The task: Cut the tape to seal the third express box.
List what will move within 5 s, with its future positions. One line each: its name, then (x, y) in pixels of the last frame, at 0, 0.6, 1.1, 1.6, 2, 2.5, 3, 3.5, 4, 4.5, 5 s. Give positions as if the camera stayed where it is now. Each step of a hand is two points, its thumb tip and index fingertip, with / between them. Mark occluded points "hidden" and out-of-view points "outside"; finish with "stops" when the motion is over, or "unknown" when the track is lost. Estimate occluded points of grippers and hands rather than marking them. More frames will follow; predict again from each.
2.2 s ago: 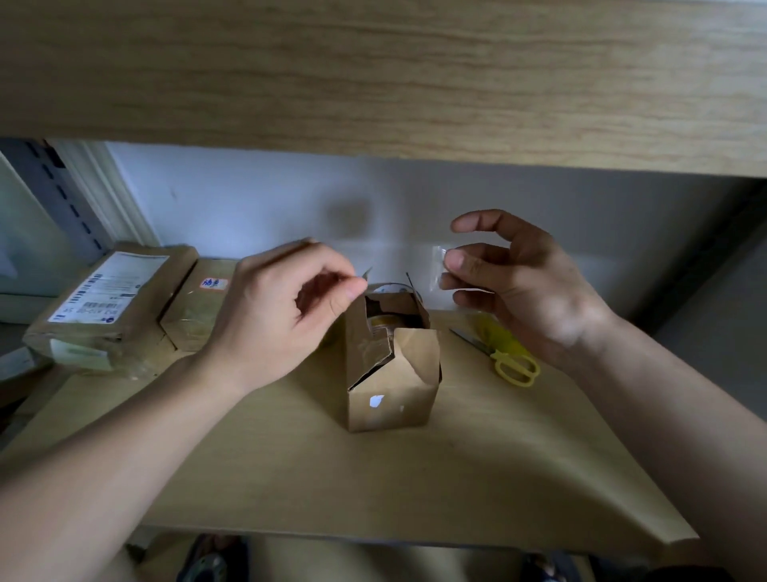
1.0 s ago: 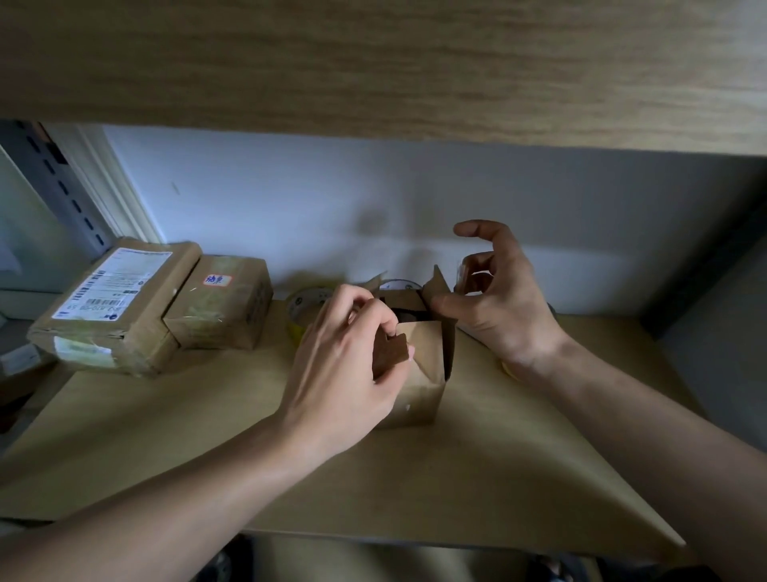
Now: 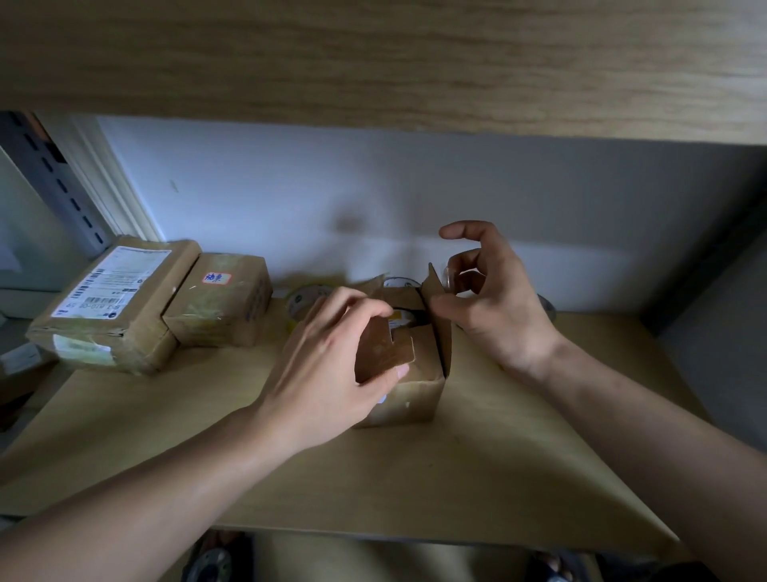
small brown cardboard box with white sticker remnant: (404, 358) (397, 361) (396, 360) (393, 360) stops
short strip of clear tape: (448, 277) (413, 291) (406, 301) (382, 311) (376, 317) (372, 324) (372, 324) (380, 329) (382, 330) (381, 332) (376, 325)
left hand: (407, 368)/(391, 315) (385, 352)/(375, 353) (377, 352)/(378, 345) (368, 350)/(374, 343) (371, 349)/(375, 350) (369, 353)/(370, 362) (368, 350)/(371, 356) (362, 354)/(367, 359) (381, 300)/(364, 298) (365, 297)/(354, 285) (402, 318)/(379, 299)
right hand: (435, 300)/(442, 235) (430, 301)/(412, 247) (412, 310)/(409, 267) (377, 303)/(398, 269) (373, 306)/(398, 279) (370, 318)/(382, 284) (363, 318)/(386, 293) (369, 311)/(385, 287) (397, 281)/(388, 286) (389, 321)/(385, 284) (368, 327)/(386, 291)

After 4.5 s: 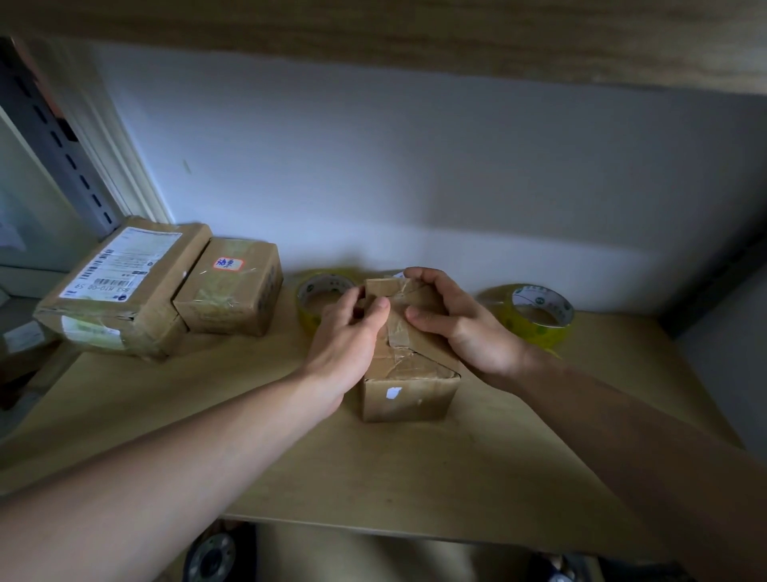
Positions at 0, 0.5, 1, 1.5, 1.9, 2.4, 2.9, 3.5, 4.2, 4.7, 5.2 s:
small brown cardboard box with white sticker remnant: (409, 354) (406, 355) (402, 356) (396, 357) (399, 358) (398, 361) (395, 359) (393, 359) (403, 359) (409, 355) (416, 358)
yellow-green roll of packing tape: (325, 300) (325, 300) (325, 300) (325, 300) (325, 300) (325, 300) (325, 300) (325, 300) (325, 300) (325, 300) (340, 297)
short strip of clear tape: (398, 325) (394, 318) (389, 320) (382, 324) (385, 321) (381, 323) (383, 326) (383, 330) (390, 328) (396, 318) (405, 322)
left hand: (384, 289)/(370, 276) (424, 313)/(397, 292) (408, 341)/(401, 296) (407, 347)/(393, 299) (407, 343)/(394, 292) (414, 353)/(397, 293) (398, 356)/(382, 288) (398, 356)/(383, 293) (407, 362)/(393, 297) (416, 349)/(395, 303) (342, 293)/(348, 274)
right hand: (408, 315)/(403, 277) (386, 321)/(404, 284) (386, 291)/(405, 289) (369, 306)/(393, 303) (393, 279)/(396, 298) (385, 327)/(392, 303) (383, 301)/(393, 304) (366, 318)/(397, 319) (388, 322)/(396, 316) (422, 267)/(406, 291) (473, 275)/(463, 286)

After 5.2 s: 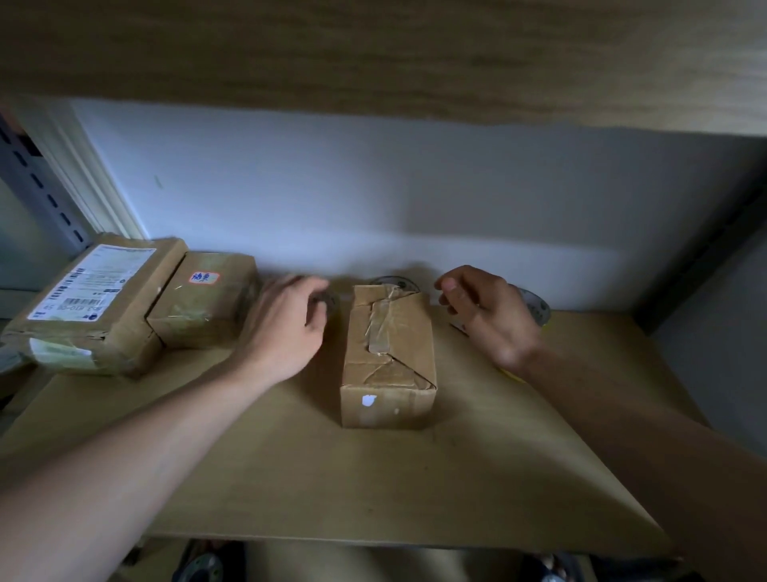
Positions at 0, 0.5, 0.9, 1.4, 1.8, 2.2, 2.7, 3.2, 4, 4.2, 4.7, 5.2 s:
yellow-green roll of packing tape: (316, 307) (313, 283) (339, 270) (339, 303) (344, 292) (350, 292) (345, 283) (347, 282) (356, 278) (354, 291) (364, 290) (452, 304)
left hand: (321, 303)/(327, 283) (323, 301)/(314, 303) (306, 290)/(307, 303) (343, 284)/(336, 303) (321, 277)/(341, 267) (357, 291)/(360, 296) (337, 288)/(344, 287) (345, 282)/(346, 282) (356, 290)/(336, 302) (351, 286)/(344, 292) (343, 231)/(360, 273) (402, 332)/(380, 296)
right hand: (448, 280)/(439, 291) (432, 278)/(424, 288) (392, 300)/(395, 232) (372, 316)/(368, 259) (368, 318)/(371, 261) (365, 324)/(375, 245) (400, 273)/(396, 259) (408, 267)/(410, 250) (431, 251)/(434, 248) (425, 267)/(407, 280) (435, 277)/(411, 272) (465, 236)/(458, 241)

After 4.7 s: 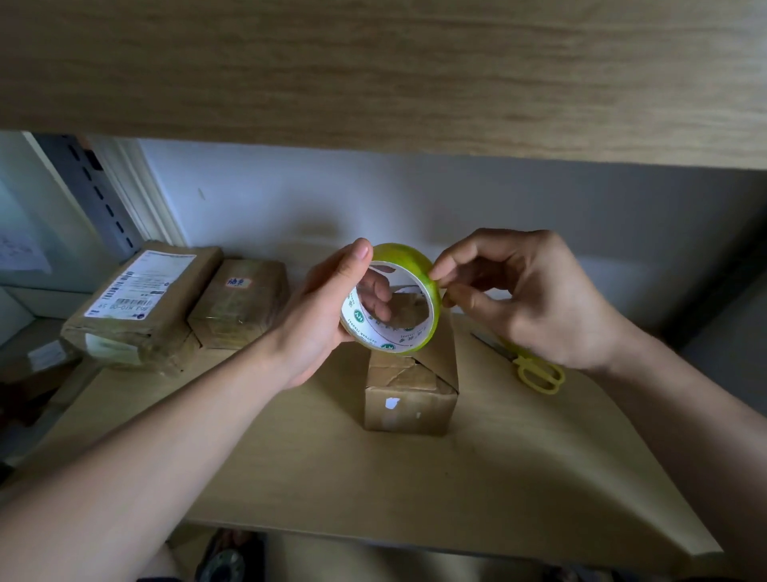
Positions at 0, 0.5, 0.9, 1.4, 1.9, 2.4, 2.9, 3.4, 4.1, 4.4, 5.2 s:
small brown cardboard box with white sticker remnant: (411, 373) (411, 373) (426, 367) (408, 369) (388, 369) stops
yellow-green roll of packing tape: (391, 299) (473, 313) (493, 300) (499, 288) (448, 297) (392, 288) (330, 293) (308, 305) (302, 316) (292, 329) (287, 340)
left hand: (373, 244)/(385, 284) (424, 340)/(403, 306) (461, 391)/(416, 306) (367, 394)/(406, 308) (407, 329)/(403, 250) (386, 273)/(374, 305) (345, 282)/(322, 302) (327, 274)/(286, 300) (336, 282)/(283, 290) (336, 299)/(278, 307) (335, 312)/(281, 316)
right hand: (458, 289)/(435, 283) (487, 250)/(480, 254) (519, 240)/(505, 242) (536, 227)/(523, 230) (484, 240)/(474, 245) (441, 257)/(436, 255) (460, 266)/(456, 267) (451, 316)/(451, 312) (442, 324)/(463, 308) (441, 325)/(465, 312) (441, 336)/(463, 316)

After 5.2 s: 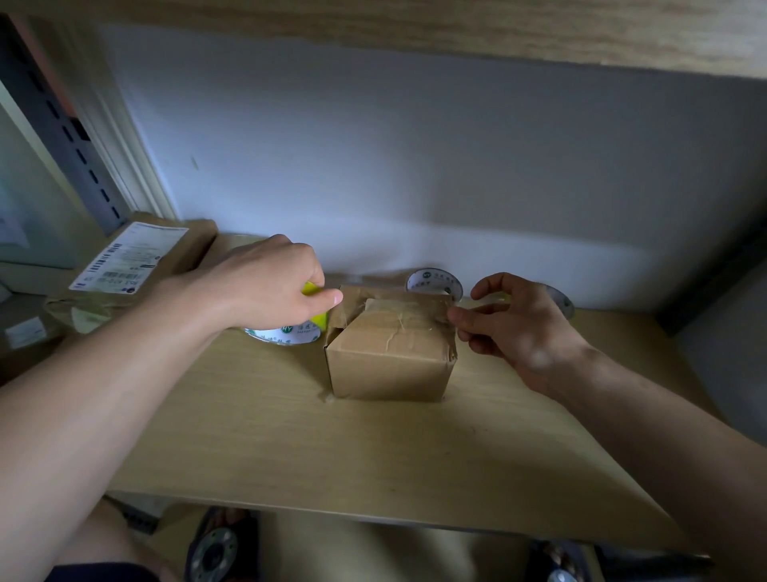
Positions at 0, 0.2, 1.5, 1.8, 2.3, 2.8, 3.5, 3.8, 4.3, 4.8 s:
small brown cardboard box with white sticker remnant: (392, 347) (392, 347) (392, 347) (400, 347) (408, 338) (412, 317) (429, 316) (440, 328) (441, 329) (440, 340)
yellow-green roll of packing tape: (289, 316) (290, 316) (299, 328) (311, 330) (321, 308) (316, 307) (322, 317) (346, 316) (354, 320) (359, 322)
left hand: (338, 288)/(283, 290) (339, 290)/(283, 294) (341, 296)/(296, 308) (345, 296)/(311, 317) (355, 314)/(363, 278) (367, 318)/(342, 296) (360, 320)/(360, 285) (378, 314)/(381, 285) (394, 314)/(393, 284) (394, 316)/(396, 294)
right hand: (446, 315)/(468, 296) (446, 320)/(465, 302) (400, 322)/(421, 272) (343, 380)/(361, 284) (365, 359)/(380, 277) (392, 343)/(404, 253) (445, 349)/(450, 269) (460, 370)/(461, 286) (450, 363)/(460, 245) (383, 368)/(382, 280)

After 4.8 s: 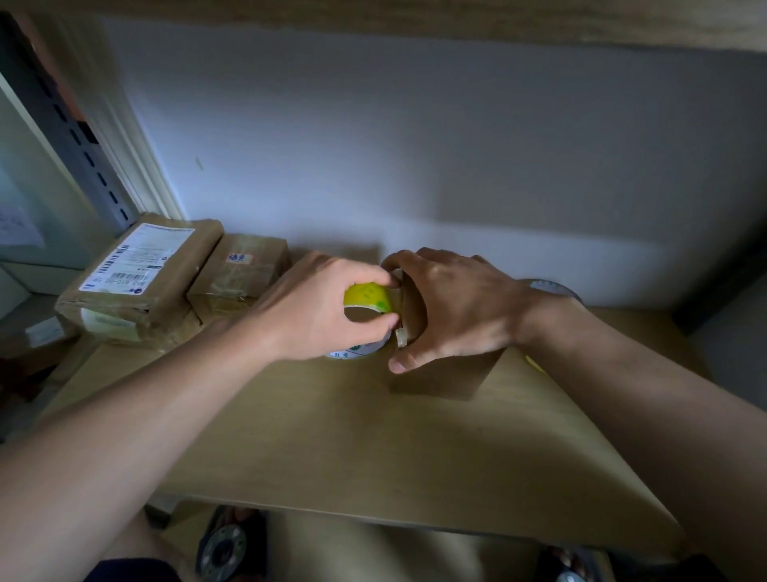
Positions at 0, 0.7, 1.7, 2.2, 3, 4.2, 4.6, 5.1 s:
small brown cardboard box with white sticker remnant: (443, 338) (445, 334) (447, 332) (455, 340) (460, 350) (454, 334) (455, 323) (437, 326)
yellow-green roll of packing tape: (361, 320) (368, 288) (324, 329) (346, 338) (363, 341) (343, 314) (324, 310) (314, 345)
left hand: (396, 314)/(399, 291) (383, 278)/(385, 266) (366, 347)/(367, 303) (385, 335)/(375, 323) (406, 340)/(382, 335) (376, 316)/(372, 290) (372, 314)/(368, 290) (372, 363)/(345, 336)
right hand: (385, 367)/(384, 278) (423, 336)/(426, 265) (482, 341)/(476, 271) (493, 379)/(473, 278) (405, 392)/(395, 291) (435, 347)/(439, 253) (455, 331)/(456, 244) (446, 337)/(450, 251)

